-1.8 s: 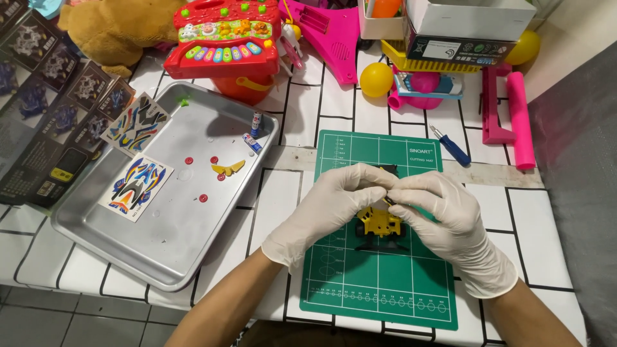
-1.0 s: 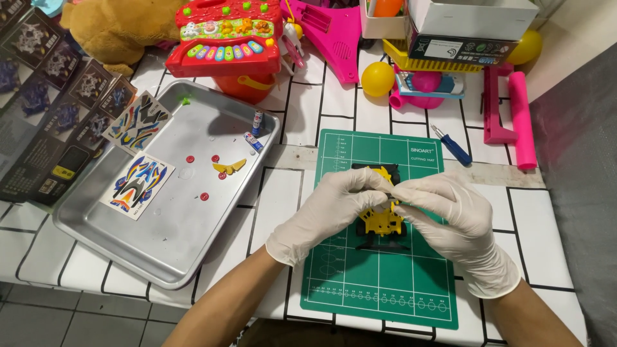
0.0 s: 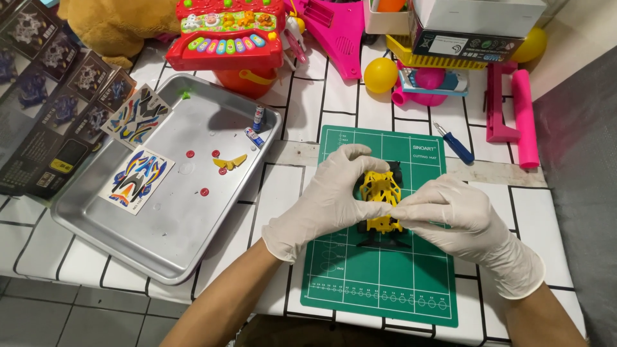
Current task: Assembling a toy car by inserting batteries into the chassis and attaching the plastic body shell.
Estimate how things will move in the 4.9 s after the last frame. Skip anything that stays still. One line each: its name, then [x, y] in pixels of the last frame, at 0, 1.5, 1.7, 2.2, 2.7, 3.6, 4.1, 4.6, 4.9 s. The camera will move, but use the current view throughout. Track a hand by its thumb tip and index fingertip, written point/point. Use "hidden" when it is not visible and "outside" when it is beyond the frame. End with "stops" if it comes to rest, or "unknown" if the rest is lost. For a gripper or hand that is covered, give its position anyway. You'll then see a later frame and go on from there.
yellow and black toy car: [382, 200] [379, 184] stops
left hand: [392, 210]/[384, 169] [389, 194]/[383, 157] stops
right hand: [398, 215]/[397, 217] [390, 210]/[380, 211] [391, 212]/[381, 212] [391, 210]/[386, 208] [397, 211]/[388, 210] [393, 207]/[392, 213] stops

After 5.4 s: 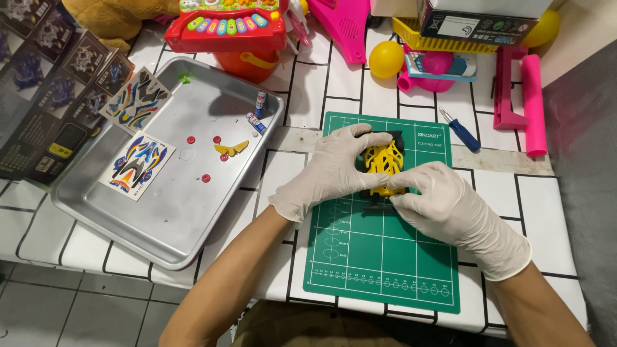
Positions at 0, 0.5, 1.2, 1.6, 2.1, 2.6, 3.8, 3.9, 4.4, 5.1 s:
yellow plastic spoiler: [231, 148] [231, 148] [231, 148] [238, 149] [246, 150] [301, 117] [390, 169] [388, 173] [388, 181] [388, 184]
left hand: [392, 180]/[389, 138] [394, 179]/[389, 133] [353, 138]/[360, 114] [244, 145]/[259, 129] [232, 157]/[249, 151] [290, 115]/[302, 106] [394, 164]/[400, 144] [397, 197]/[404, 156] [377, 180]/[386, 175] [379, 183]/[382, 182]
right hand: [399, 198]/[398, 201] [403, 180]/[402, 179] [414, 175]/[408, 162] [420, 173]/[414, 158] [421, 172]/[414, 160] [424, 170]/[417, 158] [407, 173]/[405, 177] [410, 172]/[407, 176] [403, 172]/[400, 176] [401, 177]/[400, 182]

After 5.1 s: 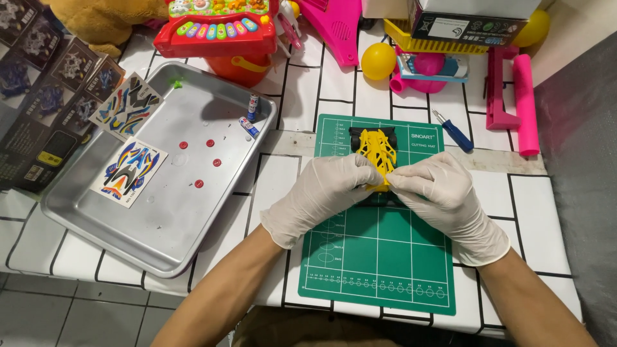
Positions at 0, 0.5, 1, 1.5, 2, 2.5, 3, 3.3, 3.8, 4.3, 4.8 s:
yellow plastic spoiler: [380, 186] [380, 187] [381, 186] [381, 184] [381, 183] [382, 186] [387, 172] stops
small red roller: [217, 162] [217, 162] [217, 162] [217, 162] [217, 162] [217, 162] [217, 162] hidden hidden hidden [352, 187]
left hand: [371, 185]/[374, 183] [370, 182]/[375, 184] [369, 182]/[374, 183] [369, 176]/[367, 181] [373, 174]/[364, 183] [371, 175]/[368, 182] [371, 161]/[366, 153] [229, 157]/[227, 135] [211, 160]/[221, 168] [227, 159]/[229, 145] [352, 189]/[360, 180]
right hand: [392, 179]/[392, 184] [390, 179]/[388, 183] [391, 178]/[389, 181] [390, 177]/[389, 179] [391, 178]/[388, 178] [393, 177]/[388, 176] [439, 141]/[439, 123] [446, 140]/[454, 115] [448, 137]/[457, 119] [458, 132]/[459, 123] [457, 131]/[458, 116]

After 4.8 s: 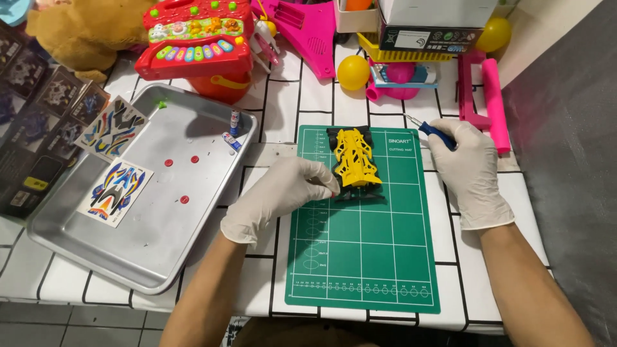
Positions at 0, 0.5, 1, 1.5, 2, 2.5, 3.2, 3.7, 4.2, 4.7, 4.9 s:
yellow and black toy car: [354, 161] [354, 161] [354, 161] [354, 161] [354, 161] [354, 161] [354, 161] [354, 161] [350, 123] stops
yellow plastic spoiler: [361, 179] [361, 179] [361, 179] [361, 179] [361, 179] [361, 179] [361, 179] [361, 179] [363, 136] stops
blue screwdriver: [436, 133] [431, 133] [429, 135] [428, 135] [423, 138] [424, 141] [413, 137] stops
small red roller: [194, 159] [194, 159] [194, 159] [194, 159] hidden hidden [359, 156] [375, 163] [386, 154] [378, 157] [378, 157]
left hand: [333, 196]/[341, 187] [337, 200]/[338, 198] [336, 192]/[338, 193] [337, 192]/[340, 194] [197, 144]/[203, 137] [199, 176]/[211, 170] [359, 160]/[366, 138] [371, 167]/[372, 146] [356, 157]/[361, 117] [357, 164]/[362, 128] [356, 164]/[362, 129]
right hand: [432, 135]/[432, 121] [427, 135]/[430, 123] [426, 138]/[426, 126] [426, 138]/[426, 125] [425, 139]/[424, 127] [425, 141]/[424, 128] [387, 159]/[385, 145] [374, 164]/[374, 155] [387, 158]/[386, 139] [380, 161]/[376, 140] [379, 162]/[375, 140]

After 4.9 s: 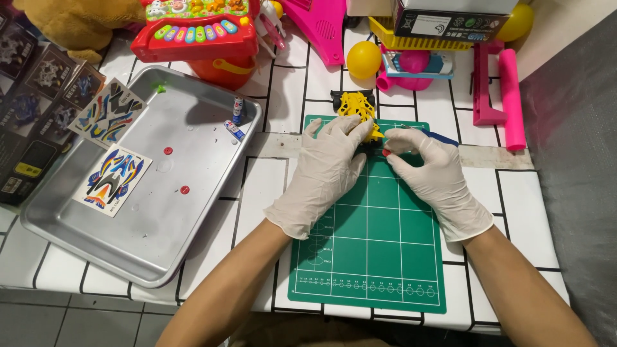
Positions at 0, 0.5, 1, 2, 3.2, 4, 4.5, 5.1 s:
yellow and black toy car: [359, 120] [358, 122] [362, 136] [372, 197] [367, 194] stops
yellow plastic spoiler: [375, 134] [374, 136] [374, 153] [387, 227] [374, 221] stops
blue screwdriver: [441, 138] [441, 138] [441, 138] [431, 143] [430, 146] [421, 134] stops
small red roller: [386, 152] [385, 156] [387, 172] [398, 246] [397, 239] stops
small red roller: [184, 190] [184, 190] [184, 190] [184, 190] [187, 188] [337, 143] [340, 154] [341, 156]
left hand: [362, 158]/[370, 122] [361, 159]/[370, 124] [369, 162]/[367, 136] [380, 216]/[370, 197] [176, 195]/[187, 194] [336, 151]/[343, 138] [337, 161]/[344, 148] [339, 165]/[346, 151]
right hand: [387, 157]/[384, 134] [388, 160]/[382, 134] [420, 142]/[413, 130] [421, 139]/[423, 121] [432, 136]/[421, 120] [445, 130]/[436, 114] stops

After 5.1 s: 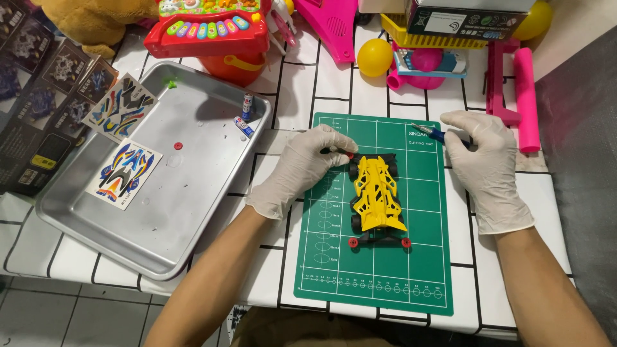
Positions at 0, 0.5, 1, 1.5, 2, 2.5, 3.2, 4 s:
small red roller: [178, 146] [178, 146] [178, 146] [237, 146] [303, 147] [379, 149] [395, 152] [393, 151]
left hand: [348, 163]/[355, 149] [343, 157]/[355, 150] [314, 133]/[323, 104] [178, 151]/[183, 144] [206, 123]/[209, 113] [376, 151]/[381, 131] [390, 152]/[390, 132] [375, 172]/[362, 135]
right hand: [452, 130]/[444, 116] [452, 132]/[443, 116] [453, 131]/[444, 115] [451, 133]/[444, 116] [447, 135]/[443, 117] [396, 158]/[408, 136] [394, 155]/[400, 139] [395, 154]/[394, 141]

